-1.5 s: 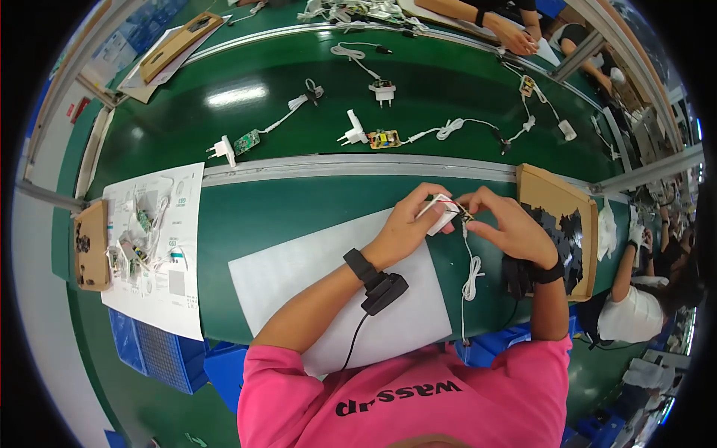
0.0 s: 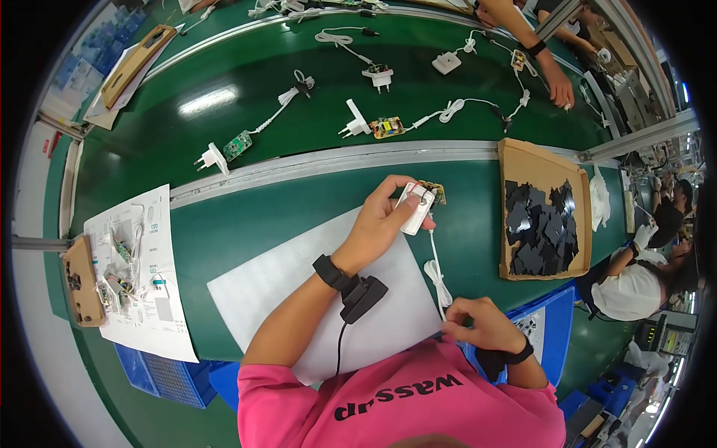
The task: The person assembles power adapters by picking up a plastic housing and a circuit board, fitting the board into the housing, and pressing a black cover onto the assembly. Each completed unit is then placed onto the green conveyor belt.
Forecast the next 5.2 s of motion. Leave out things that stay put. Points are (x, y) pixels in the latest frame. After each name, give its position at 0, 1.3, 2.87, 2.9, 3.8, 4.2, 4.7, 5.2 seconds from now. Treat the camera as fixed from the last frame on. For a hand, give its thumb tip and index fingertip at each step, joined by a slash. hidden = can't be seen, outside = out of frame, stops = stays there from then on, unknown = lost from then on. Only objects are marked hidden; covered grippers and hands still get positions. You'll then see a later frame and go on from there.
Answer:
white power adapter with circuit board and cable: (417, 206) (393, 221) (364, 209) (363, 209) (324, 204) (310, 209) (287, 213) (276, 233)
thin black cover piece: hidden hidden (504, 205) (504, 205) (354, 210) (340, 216) (313, 209) (278, 233)
left hand: (416, 199)/(421, 187) (397, 221)/(406, 201) (361, 214)/(369, 192) (361, 214)/(368, 192) (333, 213)/(332, 183) (321, 218)/(318, 187) (301, 224)/(297, 188) (263, 227)/(287, 208)
right hand: (450, 320)/(456, 317) (430, 213)/(410, 188) (506, 212)/(506, 188) (511, 204)/(512, 184) (363, 222)/(366, 198) (345, 234)/(342, 205) (332, 211)/(333, 186) (297, 234)/(280, 216)

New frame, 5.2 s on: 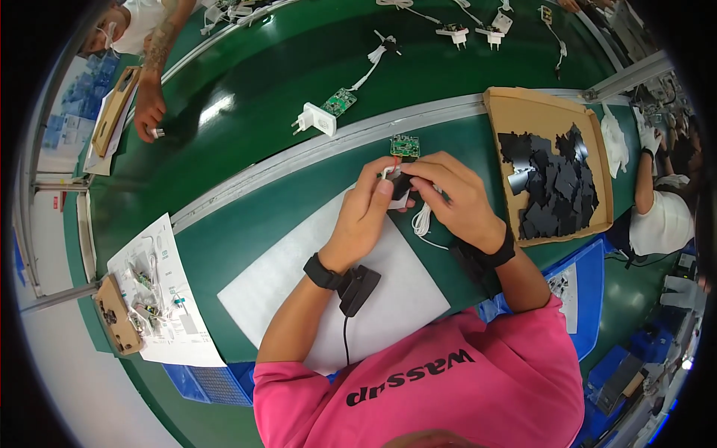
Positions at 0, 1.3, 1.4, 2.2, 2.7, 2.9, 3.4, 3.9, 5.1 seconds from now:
white power adapter with circuit board and cable: (395, 186) (352, 191) (342, 192) (334, 185) (343, 190) (350, 192) (350, 186) (356, 161) (372, 162)
thin black cover piece: (400, 185) (353, 183) (343, 175) (331, 166) (345, 168) (346, 170) (344, 166) hidden hidden
left hand: (386, 180)/(398, 163) (353, 185)/(356, 165) (344, 179)/(347, 158) (324, 168)/(332, 144) (336, 169)/(347, 150) (340, 171)/(352, 151) (340, 171)/(352, 147) (333, 149)/(349, 125) (354, 151)/(375, 137)
right hand: (418, 183)/(406, 167) (394, 227)/(358, 217) (386, 243)/(353, 229) (385, 229)/(372, 219) (372, 207)/(357, 190) (382, 208)/(365, 193) (379, 200)/(363, 183) (384, 176)/(361, 155) (400, 157)/(397, 123)

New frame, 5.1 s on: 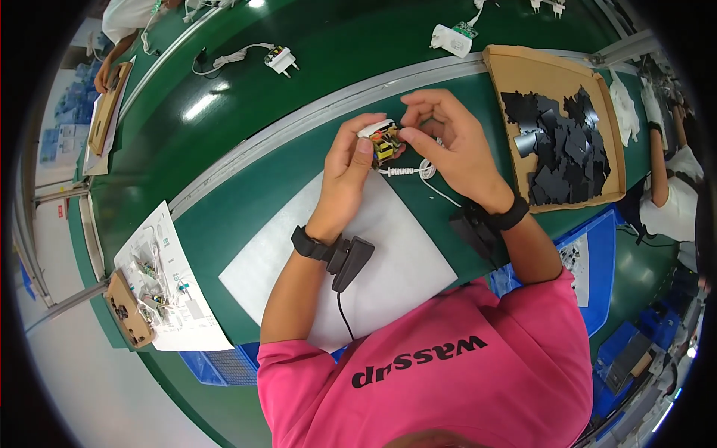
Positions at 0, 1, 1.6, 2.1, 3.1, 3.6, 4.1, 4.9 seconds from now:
white power adapter with circuit board and cable: (382, 142) (382, 142) (387, 140) (394, 137) (402, 129) (419, 131) outside (246, 1)
left hand: (363, 133)/(384, 117) (370, 129)/(388, 113) (407, 150)/(400, 114) (411, 146)/(407, 117) (402, 131)/(400, 105) (416, 136)/(415, 110) (406, 124)/(412, 137) (422, 135)/(424, 148)
right hand: (408, 136)/(403, 105) (411, 137)/(396, 118) (415, 138)/(409, 106) (415, 132)/(411, 98) (420, 133)/(414, 112) (428, 142)/(416, 117) outside (460, 16)/(451, 2)

